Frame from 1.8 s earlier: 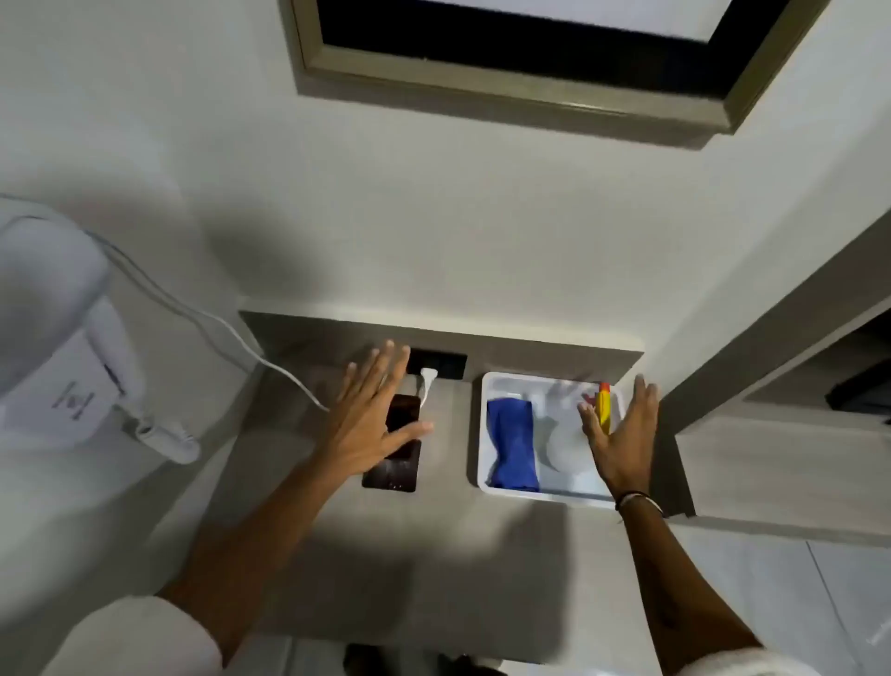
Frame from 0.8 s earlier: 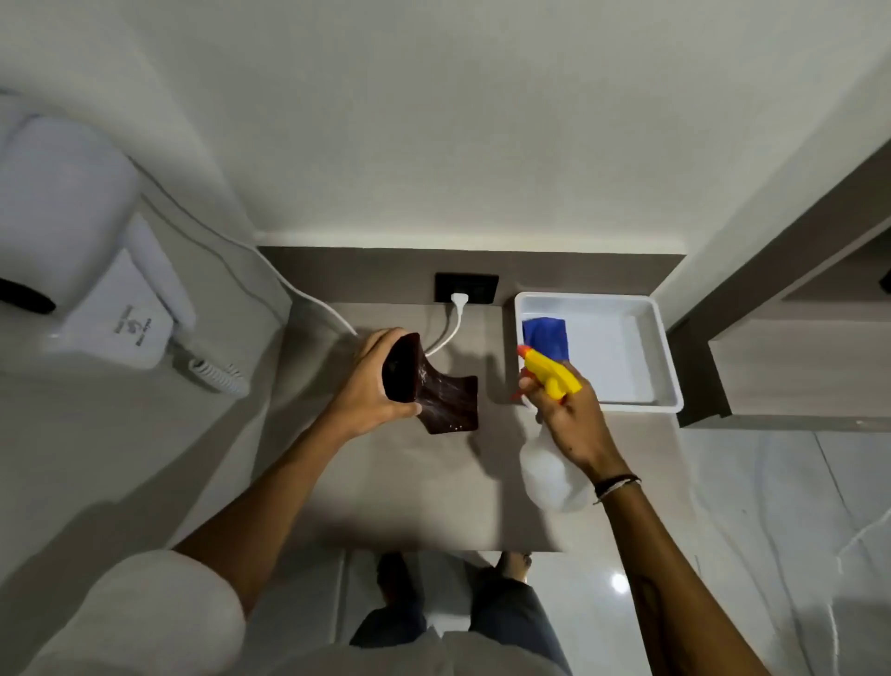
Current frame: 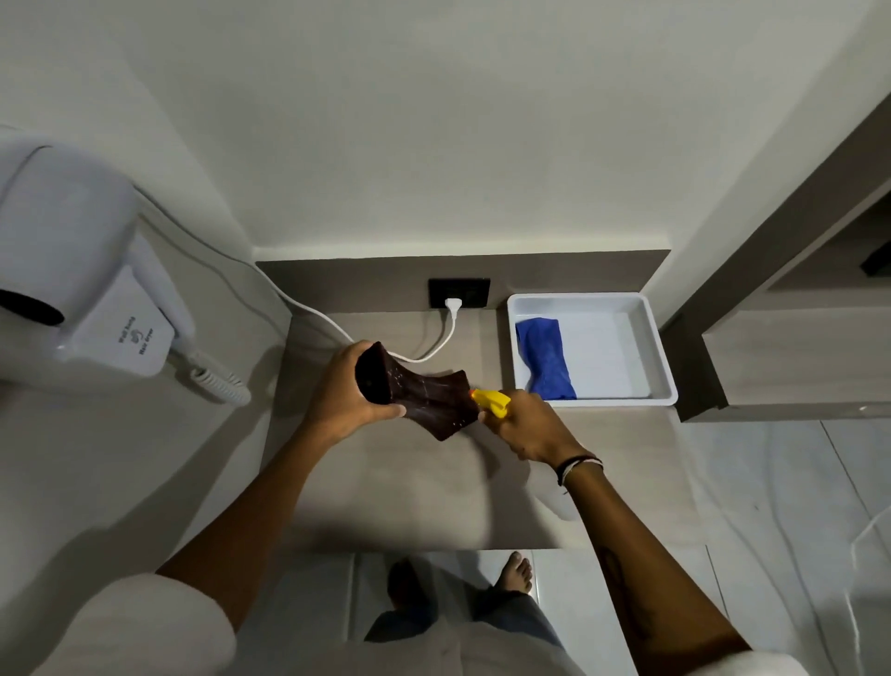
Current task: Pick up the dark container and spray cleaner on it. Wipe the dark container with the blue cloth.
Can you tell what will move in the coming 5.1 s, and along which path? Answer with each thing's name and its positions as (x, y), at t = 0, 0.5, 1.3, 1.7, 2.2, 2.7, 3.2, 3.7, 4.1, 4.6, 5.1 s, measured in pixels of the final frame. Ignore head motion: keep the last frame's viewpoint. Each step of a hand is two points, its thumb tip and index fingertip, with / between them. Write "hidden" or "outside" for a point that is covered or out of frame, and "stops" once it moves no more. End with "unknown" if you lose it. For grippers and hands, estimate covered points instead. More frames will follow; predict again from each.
dark red container: (418, 393) (417, 413) (419, 411) (411, 411) (406, 411) (416, 409) (408, 413) (423, 410) (434, 391) stops
spray bottle with yellow nozzle: (533, 453) (520, 460) (541, 467) (539, 474) (494, 461) (534, 463) (491, 478) (561, 467) (625, 333) (609, 338) (610, 339)
blue cloth: (546, 360) (546, 360) (546, 360) (546, 360) (546, 360) (546, 360) (546, 360) (546, 360) (546, 360) (546, 360) (535, 339)
left hand: (406, 412)/(375, 350) (402, 397)/(379, 376) (400, 430)/(381, 382) (389, 390)/(370, 386) (392, 405)/(367, 370) (399, 434)/(380, 388) (398, 383)/(369, 404) (412, 384)/(380, 398) (442, 423)/(407, 353) (451, 430)/(425, 358) (451, 430)/(424, 358)
right hand: (482, 410)/(490, 415) (462, 414)/(458, 409) (488, 422)/(496, 425) (483, 420)/(487, 423) (438, 420)/(441, 412) (483, 414)/(491, 415) (437, 435)/(440, 425) (523, 415)/(526, 413) (615, 306)/(621, 292) (610, 314)/(634, 289) (531, 361)/(538, 325)

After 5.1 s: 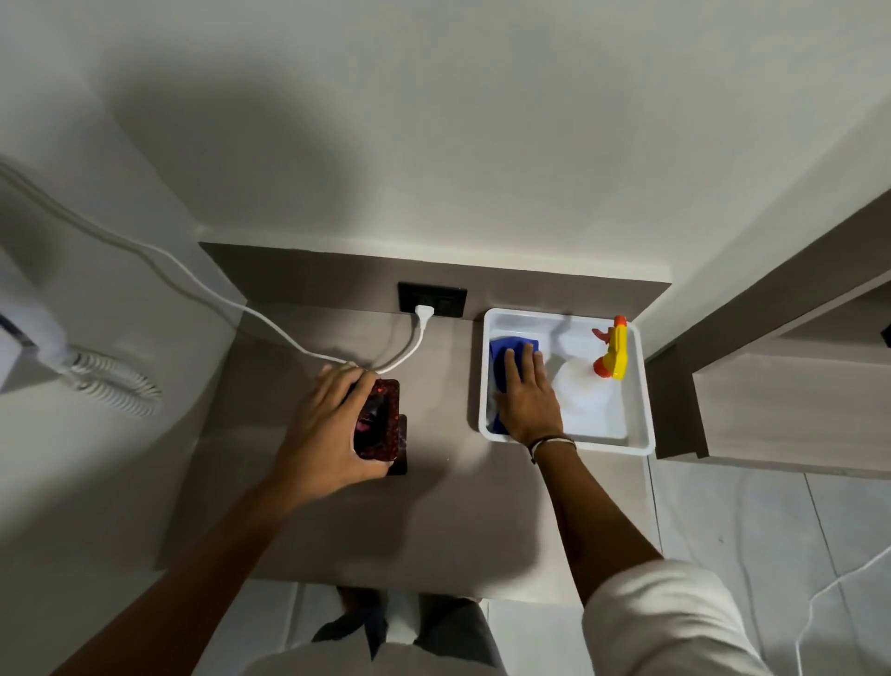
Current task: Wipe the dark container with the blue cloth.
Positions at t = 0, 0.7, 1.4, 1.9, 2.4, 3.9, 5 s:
dark red container: (381, 425) (371, 431) (329, 432) (370, 441) (368, 443) (368, 461) (364, 445)
blue cloth: (507, 365) (515, 364) (393, 441) (336, 438) (347, 429) (314, 447) (429, 497)
left hand: (390, 471)/(372, 382) (369, 466)/(364, 382) (307, 475)/(308, 385) (313, 480)/(315, 394) (312, 481)/(310, 394) (316, 488)/(321, 418) (337, 482)/(318, 386)
right hand: (499, 389)/(513, 348) (524, 380)/(532, 340) (381, 480)/(392, 411) (330, 495)/(343, 415) (359, 490)/(355, 420) (331, 515)/(332, 432) (440, 489)/(428, 455)

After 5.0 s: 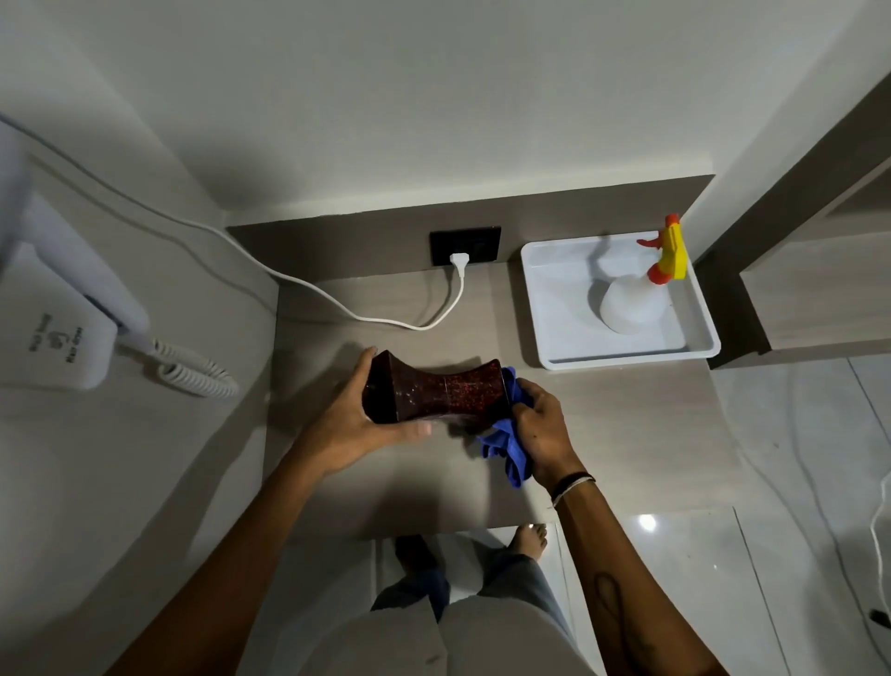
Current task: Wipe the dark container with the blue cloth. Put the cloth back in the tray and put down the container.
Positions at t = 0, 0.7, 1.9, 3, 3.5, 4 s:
dark red container: (437, 392) (458, 402) (443, 404) (466, 405) (460, 396) (461, 393)
blue cloth: (507, 435) (416, 386) (499, 421) (427, 383) (557, 315) (549, 283)
left hand: (427, 425)/(382, 341) (409, 445)/(388, 379) (415, 445)/(391, 345) (421, 440)/(400, 364) (457, 451)/(446, 351) (489, 395)/(453, 349)
right hand: (518, 424)/(497, 395) (429, 459)/(421, 375) (519, 413)/(517, 371) (435, 446)/(438, 371) (583, 348)/(578, 283) (549, 323)/(554, 280)

